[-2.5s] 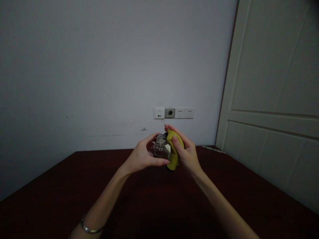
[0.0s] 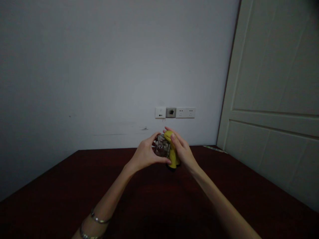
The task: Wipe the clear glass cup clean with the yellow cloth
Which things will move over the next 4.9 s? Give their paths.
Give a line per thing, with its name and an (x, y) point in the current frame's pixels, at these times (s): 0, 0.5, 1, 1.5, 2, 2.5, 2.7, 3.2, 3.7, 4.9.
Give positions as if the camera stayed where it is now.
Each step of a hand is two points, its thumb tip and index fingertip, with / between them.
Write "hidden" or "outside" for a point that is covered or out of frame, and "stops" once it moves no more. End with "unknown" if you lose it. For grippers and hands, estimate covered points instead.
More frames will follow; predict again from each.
clear faceted glass cup: (161, 146) (162, 146) (163, 149) (163, 147) (162, 145) (161, 144) (162, 144) (158, 140) (162, 140) (164, 146)
left hand: (171, 162)/(163, 134) (171, 162)/(166, 133) (169, 164)/(166, 134) (169, 160)/(164, 134) (172, 158)/(165, 134) (172, 158)/(166, 135) (173, 157)/(166, 136) (167, 144)/(165, 139) (164, 157)/(156, 127) (166, 157)/(169, 132)
right hand: (169, 136)/(164, 128) (168, 137)/(163, 130) (166, 135)/(162, 131) (165, 139)/(162, 130) (168, 138)/(165, 129) (169, 139)/(166, 129) (171, 136)/(167, 129) (161, 156)/(163, 128) (159, 149)/(167, 126) (169, 136)/(170, 124)

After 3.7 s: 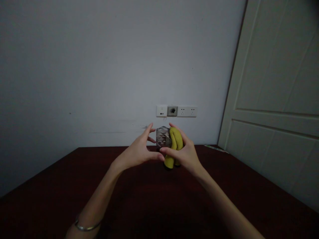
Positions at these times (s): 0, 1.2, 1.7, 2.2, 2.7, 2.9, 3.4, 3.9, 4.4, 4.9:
clear faceted glass cup: (163, 139) (165, 145) (166, 147) (165, 145) (165, 144) (163, 143) stops
left hand: (165, 157)/(157, 125) (168, 156)/(171, 131) (167, 157)/(171, 134) (168, 155)/(167, 132) (173, 158)/(168, 133) (173, 157)/(166, 132) (172, 157)/(166, 133) (173, 156)/(167, 135) (169, 156)/(166, 134) (170, 155)/(164, 134)
right hand: (161, 149)/(169, 124) (171, 135)/(172, 122) (168, 135)/(170, 125) (165, 140)/(170, 125) (171, 135)/(172, 124) (169, 141)/(170, 125) (168, 141)/(169, 125) (167, 145)/(166, 127) (163, 144)/(164, 127) (167, 140)/(167, 126)

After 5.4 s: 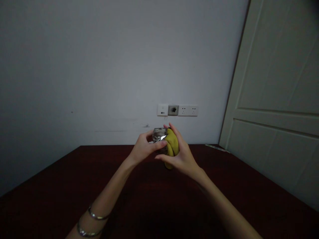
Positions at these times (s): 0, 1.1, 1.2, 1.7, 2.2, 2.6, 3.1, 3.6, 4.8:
clear faceted glass cup: (159, 138) (160, 140) (160, 140) (160, 140) (161, 143) (161, 143) (165, 144) stops
left hand: (168, 142)/(166, 134) (170, 156)/(162, 125) (170, 158)/(164, 125) (168, 157)/(162, 124) (166, 157)/(164, 126) (167, 156)/(165, 127) (168, 155)/(169, 130) (170, 157)/(171, 135) (171, 158)/(167, 130)
right hand: (157, 158)/(169, 123) (171, 138)/(168, 124) (172, 137)/(169, 123) (169, 140)/(168, 124) (165, 142)/(166, 126) (163, 141)/(164, 125) (167, 141)/(166, 126) (168, 143)/(164, 130) (168, 142)/(165, 127)

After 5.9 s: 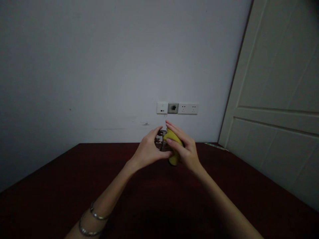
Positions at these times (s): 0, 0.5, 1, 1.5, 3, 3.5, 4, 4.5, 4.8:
yellow cloth: (173, 145) (175, 146) (175, 146) (175, 147) (172, 146) (169, 143) (171, 143) (167, 143) (174, 146)
left hand: (171, 152)/(164, 127) (171, 153)/(164, 127) (171, 154)/(165, 128) (169, 155)/(163, 127) (168, 160)/(162, 124) (165, 154)/(163, 123) (164, 154)/(165, 126) (165, 151)/(162, 124) (169, 155)/(164, 126)
right hand: (168, 141)/(165, 125) (170, 139)/(168, 124) (172, 137)/(170, 122) (170, 138)/(168, 122) (168, 138)/(165, 124) (163, 143)/(161, 127) (163, 141)/(162, 127) (161, 147)/(159, 130) (171, 135)/(170, 121)

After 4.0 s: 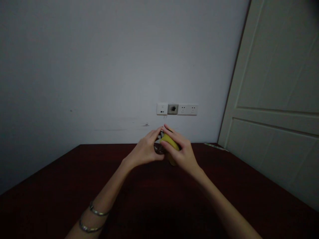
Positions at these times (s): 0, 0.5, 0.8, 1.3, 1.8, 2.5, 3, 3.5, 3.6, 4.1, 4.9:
yellow cloth: (170, 144) (167, 144) (174, 146) (174, 147) (174, 146) (173, 146) (172, 149) (175, 148) (174, 147) (174, 149) (173, 144)
left hand: (164, 155)/(165, 127) (165, 152)/(162, 125) (169, 156)/(164, 127) (169, 159)/(166, 127) (171, 154)/(168, 132) (167, 155)/(156, 123) (170, 156)/(162, 126) (166, 156)/(170, 130) (166, 155)/(168, 129) (164, 155)/(170, 132) (168, 157)/(167, 130)
right hand: (163, 142)/(162, 128) (161, 147)/(159, 131) (171, 136)/(170, 122) (173, 135)/(170, 123) (177, 133)/(172, 122) (161, 147)/(170, 124) (176, 132)/(170, 123) (172, 134)/(170, 120) (170, 138)/(169, 121) (168, 136)/(168, 123) (166, 143)/(166, 124)

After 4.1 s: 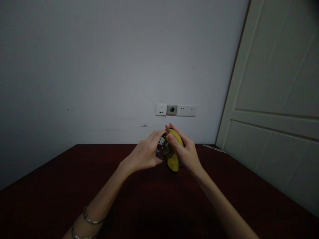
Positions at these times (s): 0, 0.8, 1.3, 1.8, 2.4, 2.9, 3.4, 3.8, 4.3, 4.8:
clear faceted glass cup: (164, 146) (162, 144) (163, 142) (163, 145) (161, 141) (160, 140) (161, 141) (164, 145) (160, 138) (160, 140)
yellow cloth: (174, 150) (173, 145) (170, 144) (176, 148) (175, 147) (172, 145) (173, 147) (176, 150) (172, 147) (172, 150)
left hand: (163, 156)/(169, 133) (168, 158)/(166, 131) (164, 153)/(162, 128) (172, 164)/(170, 134) (173, 156)/(169, 140) (169, 153)/(166, 134) (169, 156)/(166, 133) (171, 161)/(171, 139) (168, 147)/(168, 140) (167, 161)/(159, 122)
right hand: (168, 136)/(168, 123) (166, 143)/(165, 125) (163, 145)/(163, 127) (172, 141)/(171, 125) (168, 144)/(169, 126) (164, 146)/(164, 128) (164, 145)/(163, 129) (176, 131)/(169, 125) (158, 156)/(167, 124) (160, 147)/(165, 125)

